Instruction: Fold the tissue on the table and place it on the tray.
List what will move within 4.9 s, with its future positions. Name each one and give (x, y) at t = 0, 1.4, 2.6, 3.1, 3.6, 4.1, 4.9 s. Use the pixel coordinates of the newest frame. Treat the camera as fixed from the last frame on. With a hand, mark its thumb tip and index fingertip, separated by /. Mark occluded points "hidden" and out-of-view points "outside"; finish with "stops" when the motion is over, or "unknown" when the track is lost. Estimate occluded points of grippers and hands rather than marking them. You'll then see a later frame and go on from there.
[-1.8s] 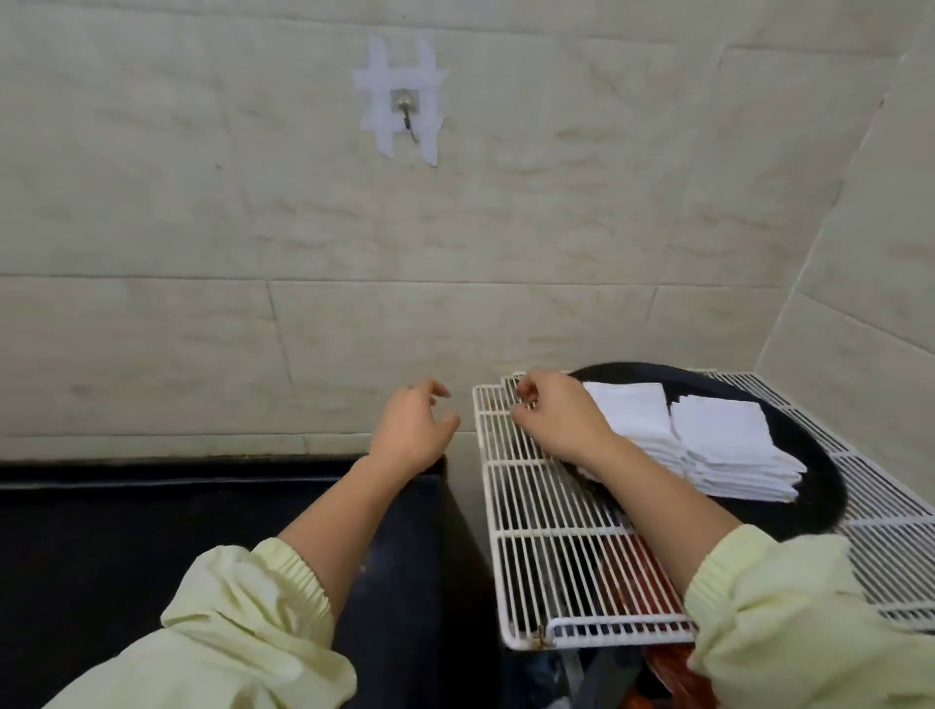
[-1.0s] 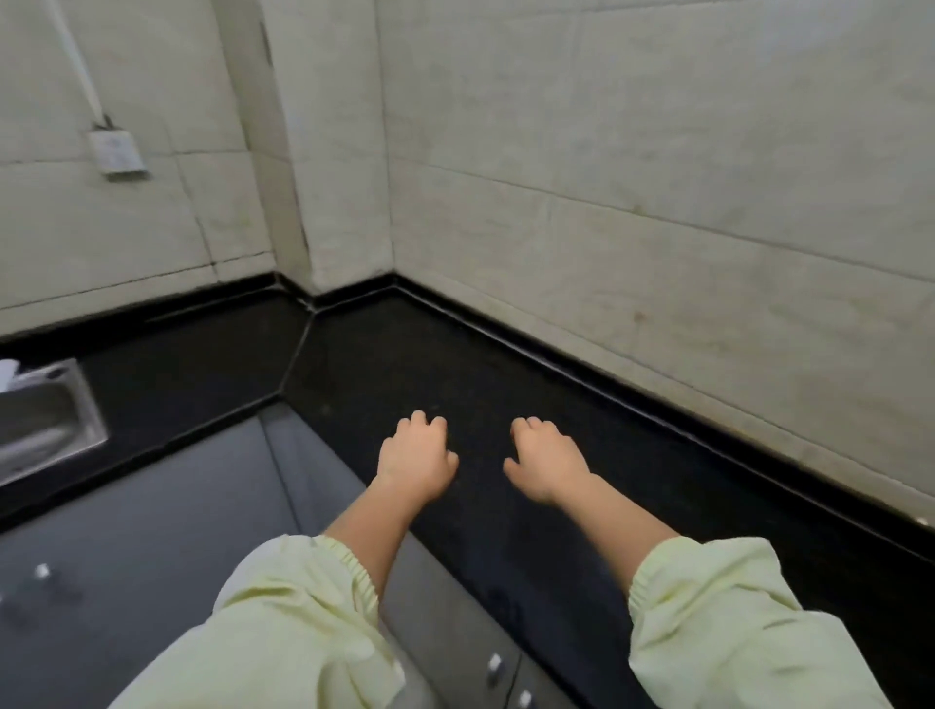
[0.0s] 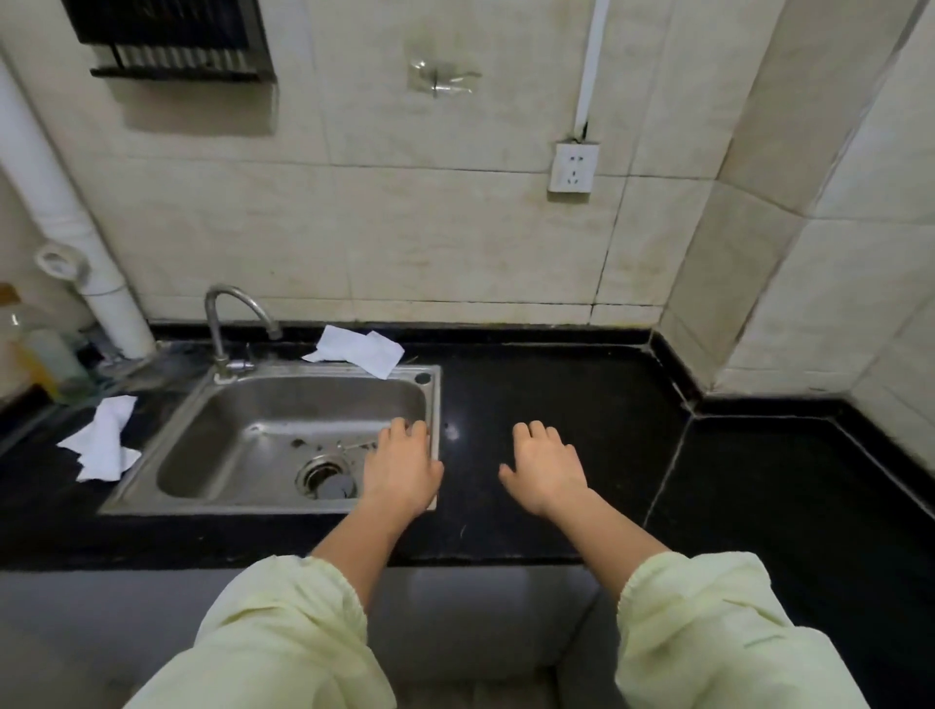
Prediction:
white tissue: (356, 349) (353, 336) (395, 309) (519, 343) (722, 373) (755, 462) (730, 492)
left hand: (434, 455)/(424, 431) (362, 371)/(362, 359) (382, 311)/(384, 311) (520, 316)/(516, 320) (665, 343)/(673, 348) (692, 441)/(695, 440) (670, 455)/(674, 447)
right hand: (502, 459)/(515, 430) (382, 366)/(384, 359) (423, 304)/(420, 305) (594, 315)/(591, 327) (807, 388)/(803, 388) (845, 527)/(840, 526) (805, 544)/(800, 545)

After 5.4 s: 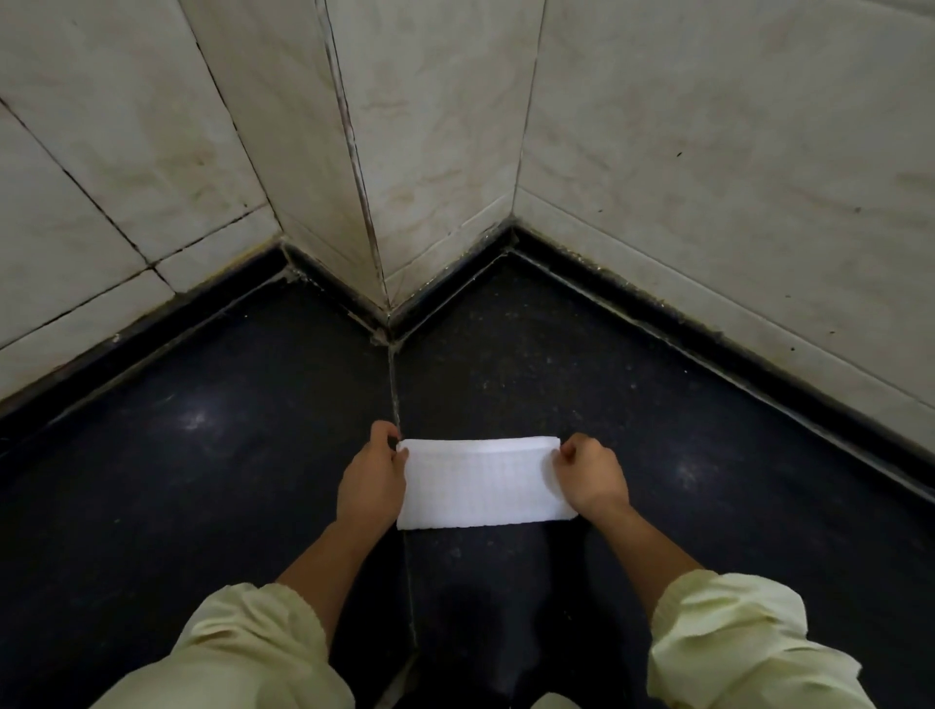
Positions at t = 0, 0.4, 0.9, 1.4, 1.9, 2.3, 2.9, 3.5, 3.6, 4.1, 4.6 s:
white tissue: (482, 482) (481, 481) (483, 483) (482, 483) (481, 483) (444, 484) (433, 471) (442, 486) (441, 486) (437, 485) (464, 481)
left hand: (400, 447)/(397, 439) (400, 442)/(390, 438) (420, 512)/(396, 482) (422, 511)/(409, 480) (414, 511)/(408, 480) (407, 502)/(409, 485) (391, 506)/(407, 492) (414, 496)/(395, 474) (411, 498)/(396, 471) (404, 503)/(398, 472) (438, 492)/(445, 481)
right hand: (561, 448)/(563, 461) (559, 443)/(571, 445) (561, 503)/(584, 493) (557, 494)/(565, 507) (562, 473)/(559, 478) (470, 477)/(467, 471) (415, 497)/(414, 493) (498, 482)/(497, 482) (486, 489)/(489, 488) (453, 481)/(458, 480) (485, 478)/(479, 466)

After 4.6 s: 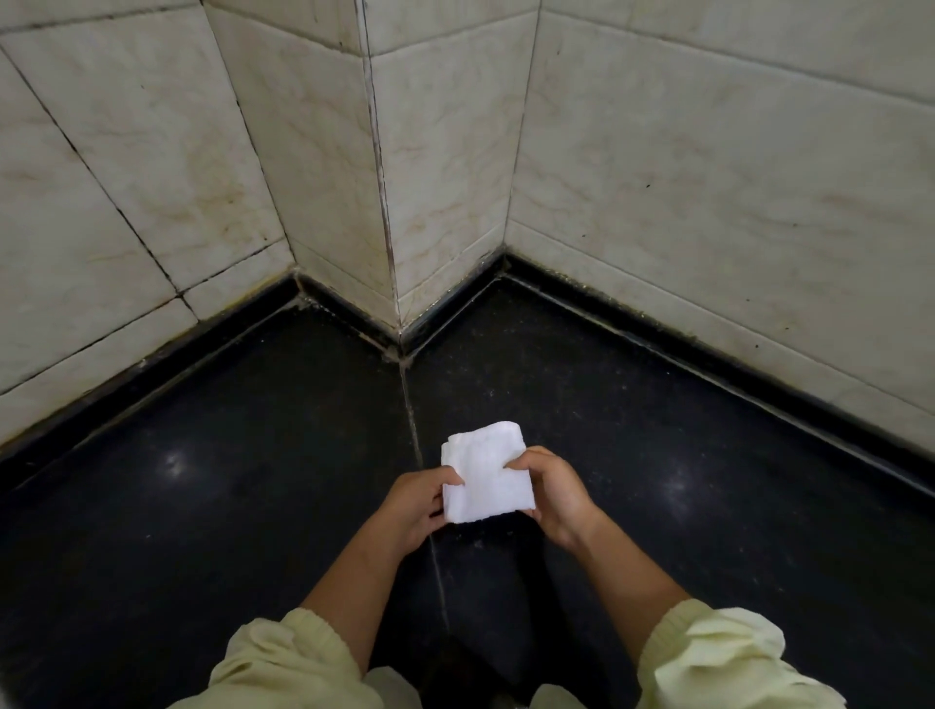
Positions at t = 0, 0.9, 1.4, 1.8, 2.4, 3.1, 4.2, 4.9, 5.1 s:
white tissue: (486, 472) (837, 612) outside hidden hidden hidden hidden hidden hidden
left hand: (463, 484)/(468, 476) (781, 585)/(787, 542) outside unknown
right hand: (507, 466)/(500, 458) (870, 648)/(885, 630) outside unknown

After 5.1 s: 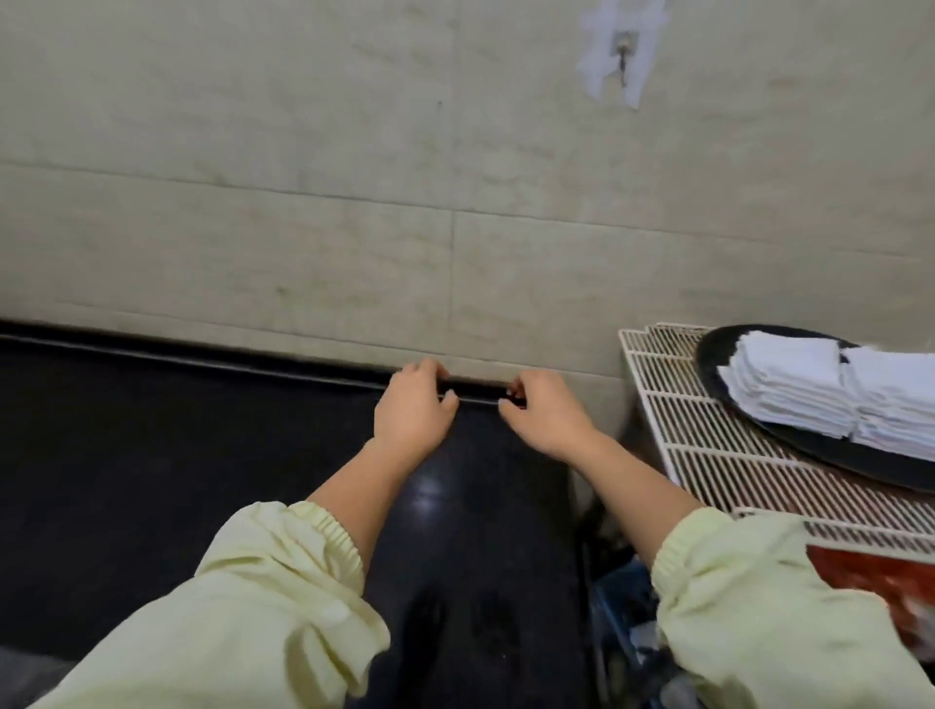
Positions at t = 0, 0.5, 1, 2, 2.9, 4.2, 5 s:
left hand: (451, 387)/(442, 373) outside outside unknown
right hand: (500, 398)/(511, 394) (34, 541)/(67, 511) outside unknown

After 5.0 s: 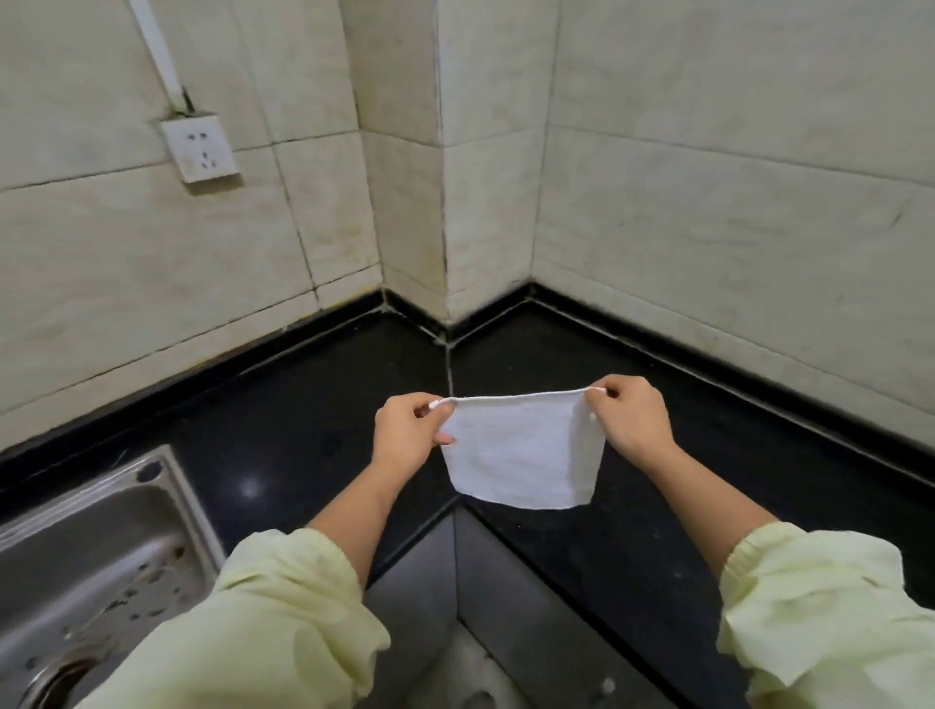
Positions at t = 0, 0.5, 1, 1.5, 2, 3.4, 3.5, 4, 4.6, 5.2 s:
white tissue: (520, 447) (610, 368) (613, 439) (615, 447) (613, 453) (609, 446) (602, 440) (576, 431) (574, 435) (579, 439)
left hand: (448, 404)/(454, 408) (560, 338)/(561, 344) (561, 433)/(550, 442) (560, 425)/(548, 427) (564, 410)/(555, 421) (554, 451)/(548, 438) (554, 449)/(548, 439) (556, 449)/(548, 438) (539, 441)/(547, 441) (558, 433)/(553, 426)
right hand: (597, 392)/(582, 402) (700, 357)/(688, 356) (696, 486)/(691, 487) (681, 457)/(688, 469) (678, 447)/(681, 464) (671, 447)/(673, 450) (652, 434)/(656, 435) (576, 434)/(578, 426) (585, 428)/(581, 425) (604, 457)/(607, 457)

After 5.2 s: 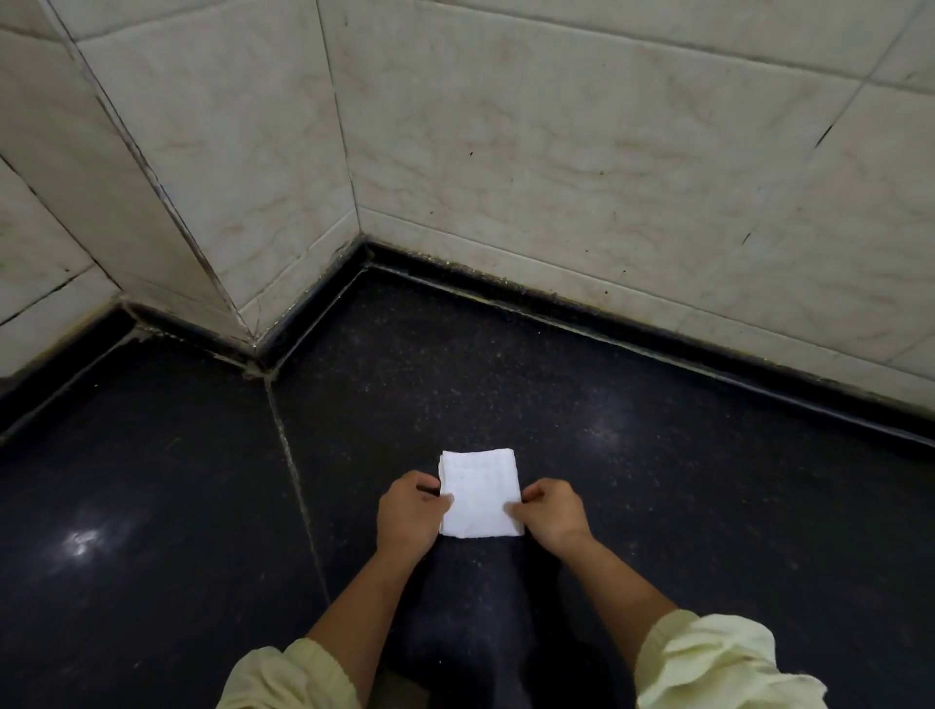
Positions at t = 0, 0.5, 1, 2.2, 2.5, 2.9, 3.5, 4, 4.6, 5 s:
white tissue: (479, 494) (481, 495) (508, 484) outside outside hidden hidden hidden hidden hidden
left hand: (451, 495)/(441, 486) (446, 506)/(435, 486) (485, 496)/(493, 488) outside outside outside unknown
right hand: (514, 506)/(517, 504) (503, 490)/(510, 491) (525, 474)/(509, 466) outside outside unknown

